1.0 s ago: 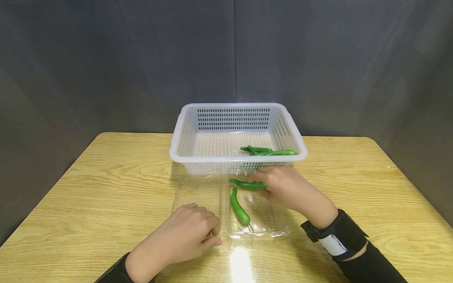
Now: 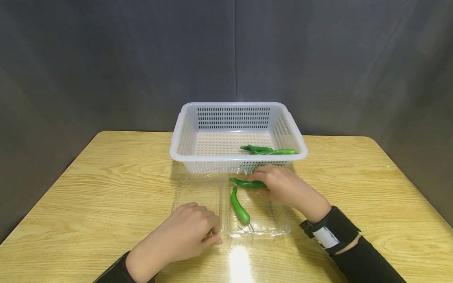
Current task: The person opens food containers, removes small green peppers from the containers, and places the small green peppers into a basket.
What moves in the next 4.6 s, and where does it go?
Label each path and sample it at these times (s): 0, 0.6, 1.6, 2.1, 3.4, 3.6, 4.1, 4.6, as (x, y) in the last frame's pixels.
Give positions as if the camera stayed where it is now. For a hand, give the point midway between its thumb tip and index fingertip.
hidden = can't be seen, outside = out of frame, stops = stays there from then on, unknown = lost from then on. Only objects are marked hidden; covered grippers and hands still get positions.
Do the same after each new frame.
dark green chili pepper: (251, 185) (250, 185) (250, 188) (251, 183) (254, 170) (253, 166) (256, 159) (262, 155)
right hand: (254, 185) (253, 184) (254, 186) (257, 182) (262, 171) (263, 166) (267, 158) (271, 154)

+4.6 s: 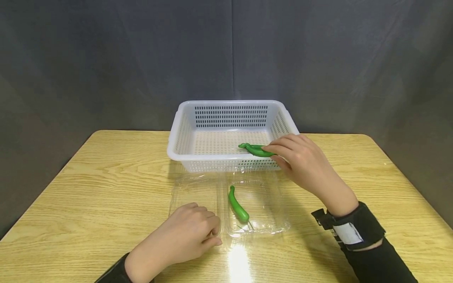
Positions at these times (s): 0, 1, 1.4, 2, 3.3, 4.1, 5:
dark green chili pepper: (260, 153) (267, 149) stops
right hand: (269, 153) (276, 149) (276, 148) (278, 148) (253, 170) (251, 197) (243, 217)

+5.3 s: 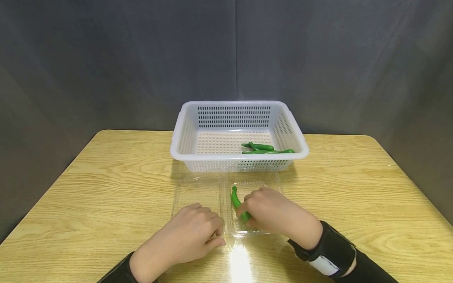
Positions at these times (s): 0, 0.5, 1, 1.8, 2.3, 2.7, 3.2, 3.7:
light green chili pepper: (240, 208) (240, 205) (241, 206) (251, 192) (258, 184) (265, 173) (269, 157) hidden
right hand: (245, 218) (242, 217) (245, 216) (264, 196) (274, 187) (280, 176) (280, 157) unknown

